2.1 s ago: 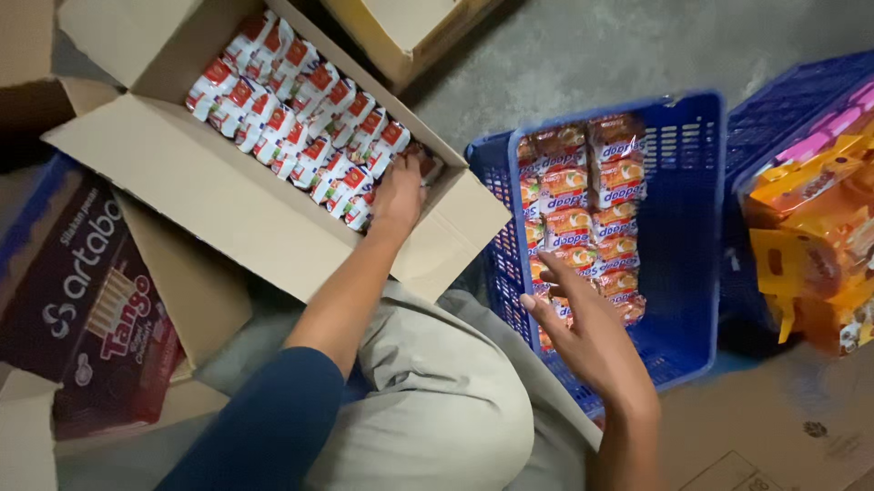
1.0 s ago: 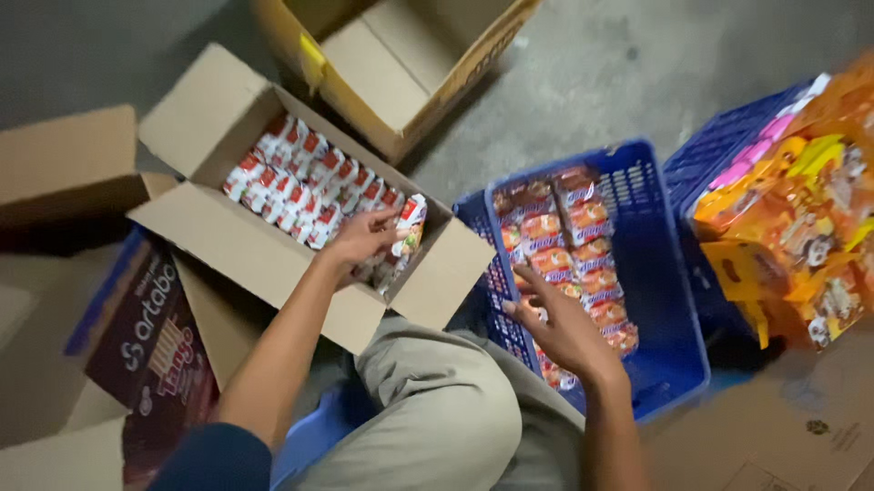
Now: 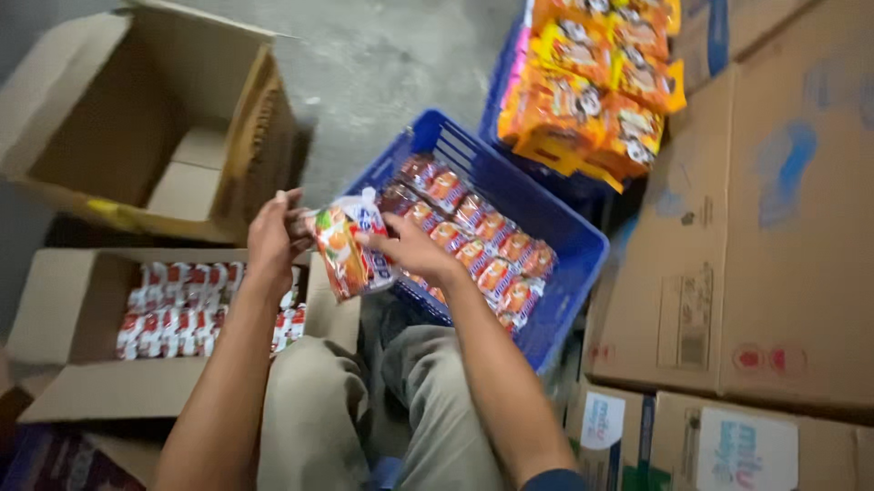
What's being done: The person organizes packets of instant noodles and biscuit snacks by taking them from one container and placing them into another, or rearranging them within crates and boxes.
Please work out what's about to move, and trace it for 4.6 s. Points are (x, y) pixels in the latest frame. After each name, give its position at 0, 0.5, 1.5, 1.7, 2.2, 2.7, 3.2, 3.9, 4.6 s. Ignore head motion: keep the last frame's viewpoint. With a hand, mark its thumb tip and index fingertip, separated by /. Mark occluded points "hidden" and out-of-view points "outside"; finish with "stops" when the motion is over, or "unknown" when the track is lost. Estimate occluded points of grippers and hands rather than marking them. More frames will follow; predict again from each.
Sedaap instant noodle packet: (352, 245) (477, 253) (476, 212) stops
Sedaap instant noodle packet: hidden hidden hidden hidden hidden hidden (278, 286) (291, 278) (260, 271)
left hand: (282, 195)/(298, 194) (377, 203)/(371, 184) (405, 221)/(394, 194) (404, 221)/(393, 196) (403, 225)/(397, 196) (310, 316)/(307, 289) (277, 349)/(272, 335) (310, 297)/(285, 279) (254, 276)/(237, 270)
right hand: (348, 242)/(355, 233) (475, 252)/(480, 251) (485, 210)/(505, 204) (450, 204)/(469, 189) (456, 200)/(464, 189) (434, 227)/(423, 215) (341, 319)/(335, 295) (335, 288)/(342, 262) (349, 280)/(353, 251)

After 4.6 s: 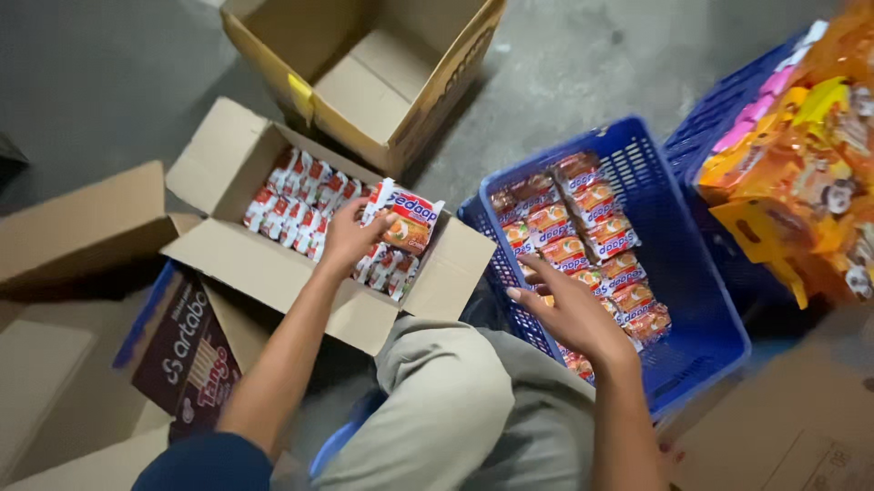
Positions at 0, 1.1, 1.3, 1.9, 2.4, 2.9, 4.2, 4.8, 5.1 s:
Sedaap instant noodle packet: (404, 218) (605, 302) (621, 318) (636, 274) (628, 269) (635, 270) (632, 263) stops
left hand: (395, 220)/(379, 204) (589, 240)/(574, 226) (577, 248)/(579, 230) (574, 251)/(572, 233) (569, 247)/(565, 231) (569, 245)/(565, 229) (401, 287)/(392, 265) (410, 267)/(405, 257) (418, 257)/(409, 253)
right hand: (512, 291)/(519, 254) (611, 317)/(633, 303) (634, 332)/(641, 322) (642, 284)/(654, 274) (633, 285)/(657, 266) (622, 269)/(641, 257) (510, 319)/(516, 288) (522, 271)/(531, 240) (522, 268)/(532, 240)

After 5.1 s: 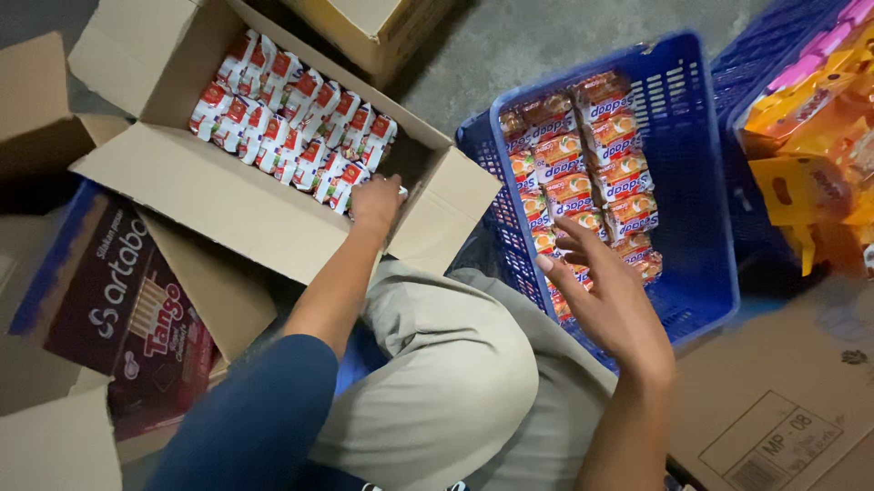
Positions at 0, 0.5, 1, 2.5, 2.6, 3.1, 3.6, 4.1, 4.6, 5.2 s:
Sedaap instant noodle packet: (397, 195) (393, 208) (437, 203) (653, 264) (656, 261) (655, 258) (668, 248) (644, 254) stops
left hand: (404, 194)/(392, 187) (395, 188)/(391, 191) (401, 150)/(399, 173) (581, 231)/(596, 206) (580, 230)/(595, 204) (578, 225)/(588, 202) (583, 222)/(597, 199) (489, 230)/(509, 208) (393, 266)/(399, 238) (371, 241)/(367, 217)
right hand: (541, 261)/(555, 218) (559, 279)/(568, 236) (494, 318)/(549, 238) (650, 265)/(673, 275) (659, 262)/(676, 271) (635, 247)/(666, 259) (653, 240)/(681, 249) (584, 280)/(579, 269) (613, 253)/(604, 219) (534, 256)/(534, 212)

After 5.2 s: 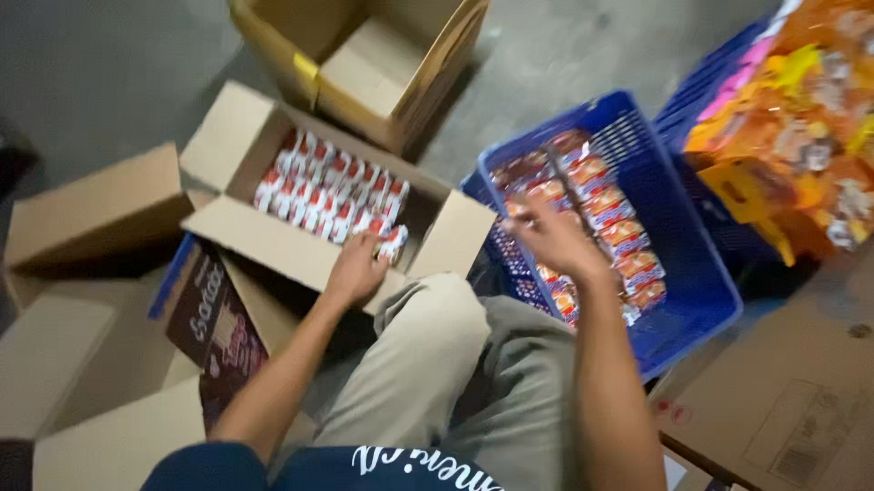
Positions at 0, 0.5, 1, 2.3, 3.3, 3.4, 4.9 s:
Sedaap instant noodle packet: (393, 244) (392, 234) (402, 232) (605, 171) (567, 187) (561, 181) (533, 166)
left hand: (386, 257)/(382, 241) (393, 242)/(387, 236) (400, 242)/(390, 240) (612, 144)/(593, 128) (522, 304)/(513, 305) (533, 292)/(529, 295) (509, 385)/(506, 377)
right hand: (511, 228)/(507, 199) (517, 225)/(522, 199) (529, 228)/(530, 202) (571, 205)/(625, 190) (553, 178)/(575, 211) (546, 174)/(560, 202) (535, 198)/(541, 194)

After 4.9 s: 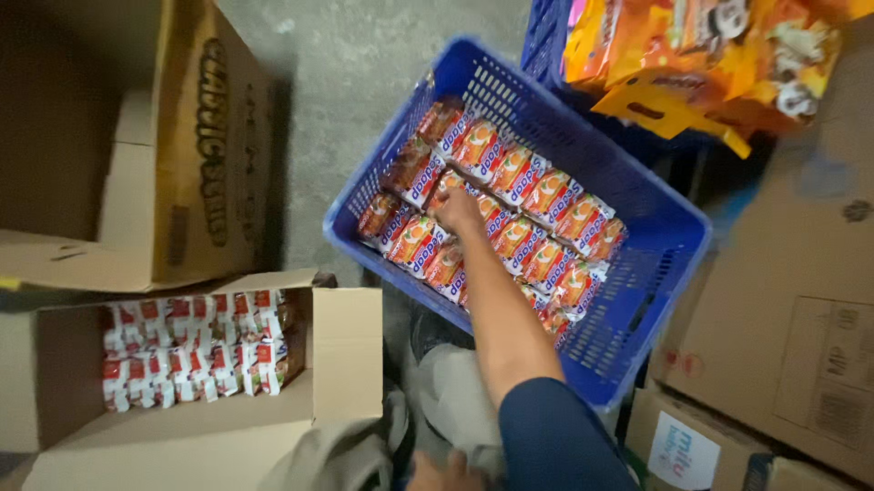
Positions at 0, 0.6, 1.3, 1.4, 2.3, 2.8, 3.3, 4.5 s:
Sedaap instant noodle packet: (269, 314) (269, 314) (250, 315) (257, 305) (225, 335) (316, 388) (511, 287) (453, 184)
left hand: outside/(478, 474) (417, 425)/(405, 396) (258, 325)/(243, 315) (270, 316)/(253, 309) (221, 328)/(195, 317) (303, 334)/(271, 283) (445, 344)/(422, 279) (463, 444)/(434, 354)
right hand: (431, 211)/(437, 200) (475, 328)/(427, 296) (376, 391)/(377, 333) (366, 383)/(371, 325) (390, 370)/(395, 315) (326, 469)/(374, 381) (465, 328)/(530, 278) (438, 186)/(482, 190)

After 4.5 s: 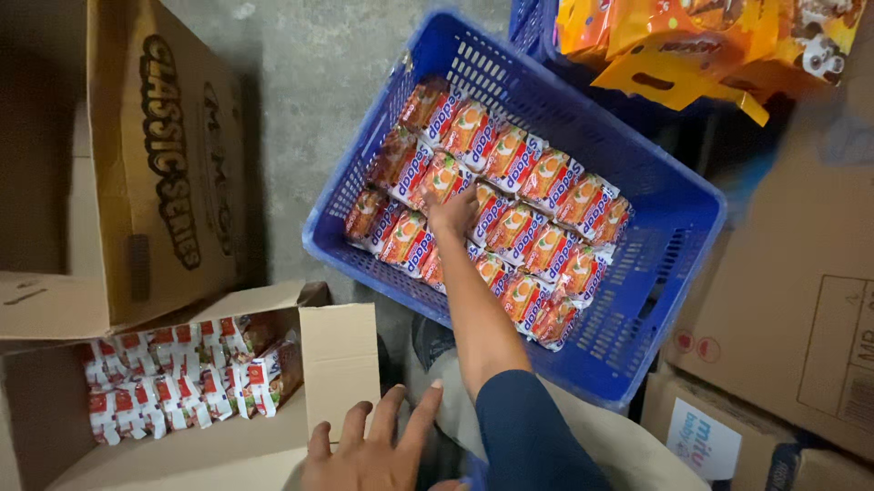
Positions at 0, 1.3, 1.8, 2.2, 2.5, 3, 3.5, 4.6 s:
Sedaap instant noodle packet: (268, 381) (268, 381) (268, 381) (268, 381) (268, 378) (287, 355) (290, 351) (328, 396)
left hand: (473, 488)/(434, 386) outside/(454, 477) (283, 476)/(273, 451) (234, 406)/(221, 396) (256, 400)/(243, 393) (263, 362)/(262, 366) (282, 374)/(278, 377) (293, 448)/(289, 419)
right hand: (427, 187)/(476, 186) (476, 215)/(482, 200) (367, 476)/(352, 418) (345, 463)/(316, 404) outside/(314, 413) (320, 489)/(316, 407) (335, 477)/(330, 397) outside/(338, 455)

